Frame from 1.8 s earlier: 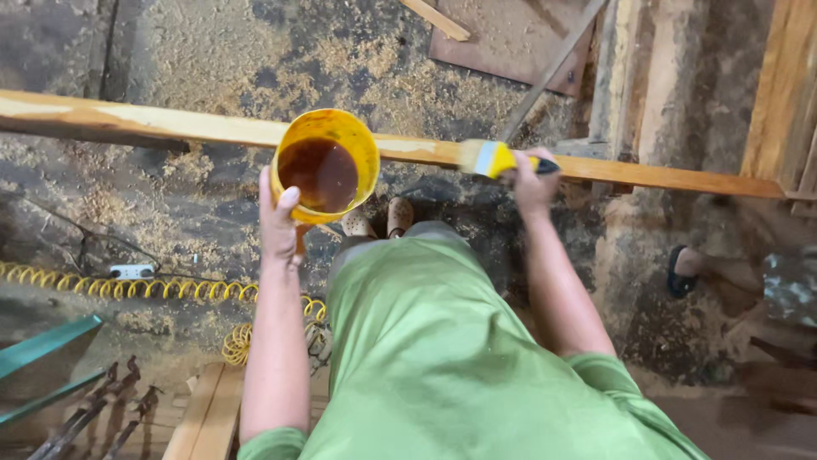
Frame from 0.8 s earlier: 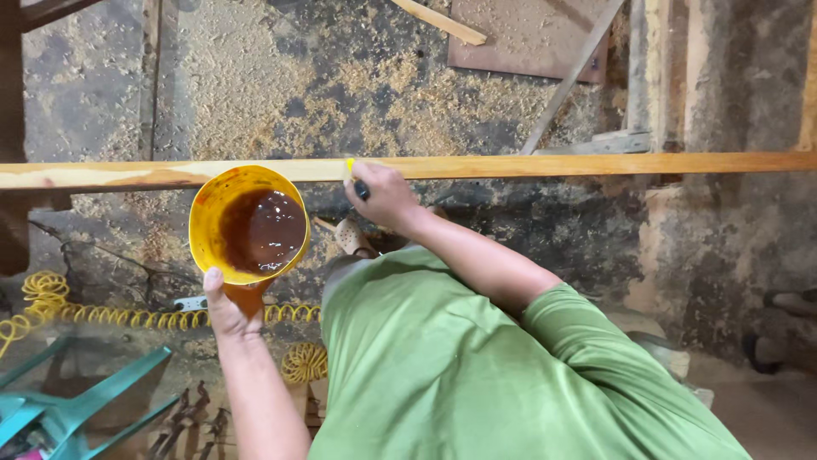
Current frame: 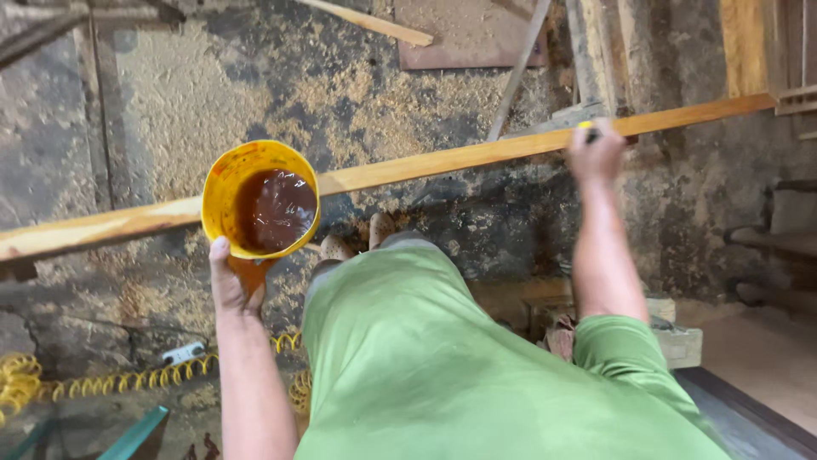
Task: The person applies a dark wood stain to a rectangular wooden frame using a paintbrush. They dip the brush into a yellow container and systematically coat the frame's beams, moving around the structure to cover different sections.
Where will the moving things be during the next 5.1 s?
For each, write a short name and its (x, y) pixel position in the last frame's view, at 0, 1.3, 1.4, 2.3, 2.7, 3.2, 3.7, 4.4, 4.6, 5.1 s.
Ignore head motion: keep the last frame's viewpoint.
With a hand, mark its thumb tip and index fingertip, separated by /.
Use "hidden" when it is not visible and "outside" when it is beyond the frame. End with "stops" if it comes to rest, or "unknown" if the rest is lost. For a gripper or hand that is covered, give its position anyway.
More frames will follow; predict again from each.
yellow plastic stain container: (260, 202) (134, 232) (97, 248) (98, 221) (182, 186) (199, 189) (107, 198) outside outside outside
yellow and black paintbrush: (587, 130) (334, 192) (262, 209) (263, 201) (302, 158) (249, 172) (236, 176) (253, 204) (328, 199) (115, 225)
left hand: (225, 242)/(233, 202) (86, 286)/(108, 240) (43, 302)/(71, 254) (37, 262)/(68, 207) (136, 220)/(114, 180) (177, 206)/(126, 172) (47, 217)/(53, 182) outside outside outside
right hand: (580, 128)/(581, 134) (333, 184)/(339, 191) (254, 211)/(263, 214) (272, 199)/(275, 201) (326, 154)/(326, 156) (247, 159)/(257, 166) (264, 161)/(265, 169) (267, 200)/(269, 203) (323, 192)/(326, 196) (123, 233)/(124, 234)

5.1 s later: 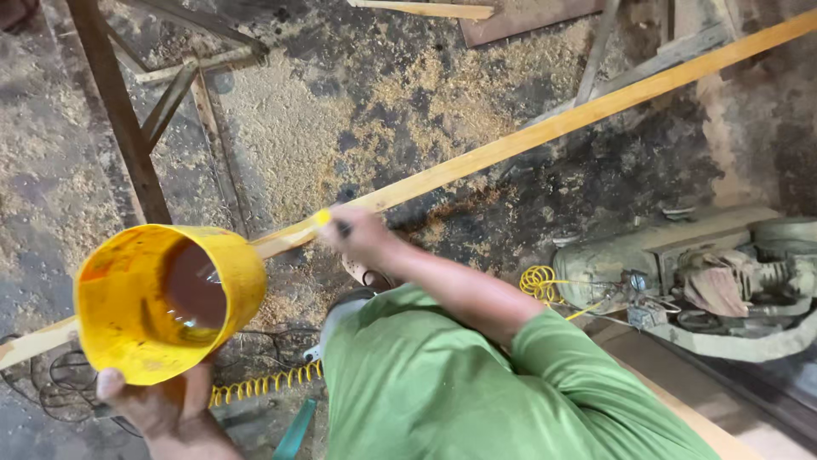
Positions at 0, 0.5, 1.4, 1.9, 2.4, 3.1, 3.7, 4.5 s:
yellow plastic stain container: (168, 303) (202, 281) (107, 327) (154, 314) (3, 388) (17, 354) (38, 351) (105, 311)
yellow and black paintbrush: (328, 221) (581, 104) (305, 227) (403, 178) (122, 309) (207, 287) (80, 336) (124, 305)
left hand: (106, 371)/(119, 286) (147, 334)/(161, 268) (60, 384)/(92, 332) (114, 365)/(145, 322) outside outside (11, 377)/(3, 314) (65, 338)/(62, 295)
right hand: (336, 227)/(334, 228) (570, 108)/(573, 112) (312, 215)/(318, 222) (399, 175)/(410, 181) (121, 311)/(128, 302) (208, 279)/(219, 292) (78, 330)/(89, 330) (121, 299)/(132, 299)

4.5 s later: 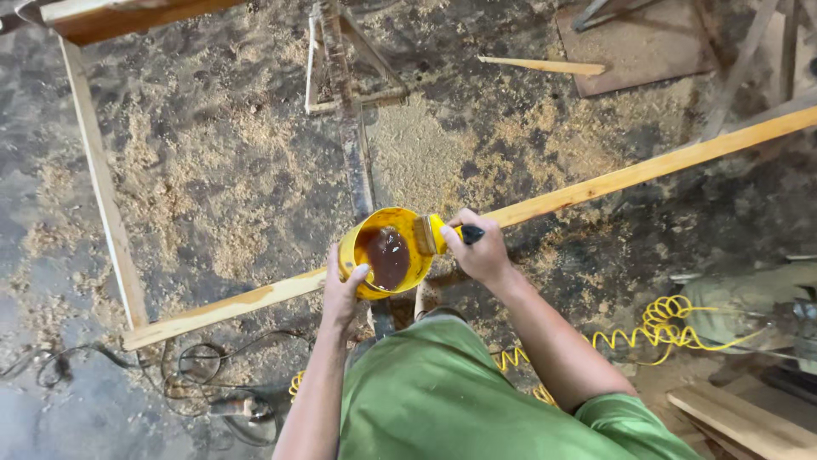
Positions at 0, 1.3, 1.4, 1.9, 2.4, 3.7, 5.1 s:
yellow plastic stain container: (386, 253) (267, 263) (257, 267) (269, 268) (306, 256) (112, 253) (216, 238)
yellow and black paintbrush: (444, 234) (478, 240) (512, 233) (363, 266) (569, 192) (256, 305) (420, 227)
left hand: (366, 267)/(345, 240) (227, 291)/(231, 251) (213, 295)/(226, 253) (220, 289)/(248, 258) (256, 285)/(280, 245) (43, 290)/(98, 253) (154, 258)/(197, 219)
right hand: (445, 227)/(450, 229) (491, 231)/(494, 236) (515, 227)/(519, 233) (368, 272)/(370, 272) (558, 187)/(560, 194) (265, 313)/(267, 308) (420, 239)/(410, 244)

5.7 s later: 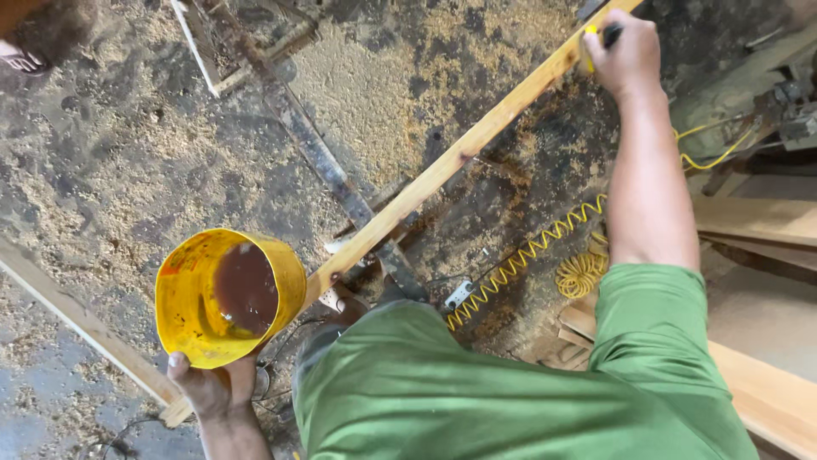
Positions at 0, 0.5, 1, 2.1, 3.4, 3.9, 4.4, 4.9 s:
yellow plastic stain container: (230, 298) (215, 294) (186, 296) (94, 408) outside outside outside outside
yellow and black paintbrush: (595, 40) (382, 217) (411, 196) (253, 355) (304, 317) (180, 413) (263, 329) (220, 385)
left hand: (179, 348)/(196, 282) (167, 352)/(174, 279) (138, 367)/(148, 303) outside/(77, 421) outside outside outside outside
right hand: (586, 37)/(594, 31) (399, 223)/(401, 221) (413, 207)/(408, 208) (260, 362)/(255, 351) (294, 318)/(297, 320) (212, 411)/(198, 400) (264, 324)/(265, 328) (216, 380)/(224, 386)

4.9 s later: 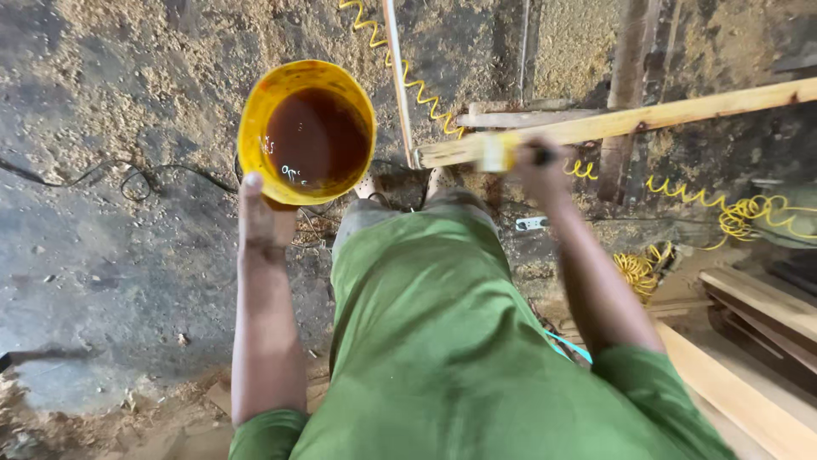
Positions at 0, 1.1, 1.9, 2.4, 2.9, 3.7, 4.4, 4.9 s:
yellow plastic stain container: (306, 133) (414, 58) (413, 67) (387, 83) (433, 60) (542, 36) (605, 36) (712, 72)
yellow and black paintbrush: (513, 152) (614, 97) (718, 57) (441, 128) (722, 59) (760, 58) (609, 122) (709, 94)
left hand: (259, 178)/(279, 131) (368, 79)/(381, 52) (374, 94)/(371, 68) (357, 119)/(347, 87) (407, 76)/(399, 51) (521, 27)/(513, 16) (580, 18)/(585, 7) (710, 62)/(694, 43)
right hand: (516, 145)/(516, 156) (615, 92)/(613, 100) (704, 40)/(718, 43) (446, 103)/(452, 110) (696, 47)/(711, 45) (767, 58)/(778, 56) (627, 116)/(622, 123) (744, 70)/(747, 78)

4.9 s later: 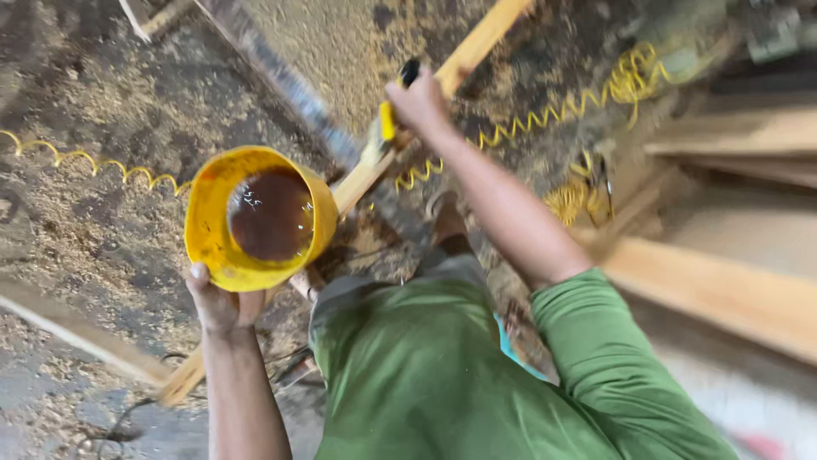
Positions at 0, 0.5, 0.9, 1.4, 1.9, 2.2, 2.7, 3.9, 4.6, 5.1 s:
yellow plastic stain container: (259, 218) (458, 77) outside outside outside outside outside outside outside outside
yellow and black paintbrush: (389, 119) outside (687, 87) outside outside outside outside outside outside outside
left hand: (201, 260)/(227, 203) (426, 107)/(417, 77) outside outside outside outside outside outside outside outside
right hand: (395, 81)/(410, 79) outside (709, 77)/(708, 86) outside outside outside outside outside outside outside

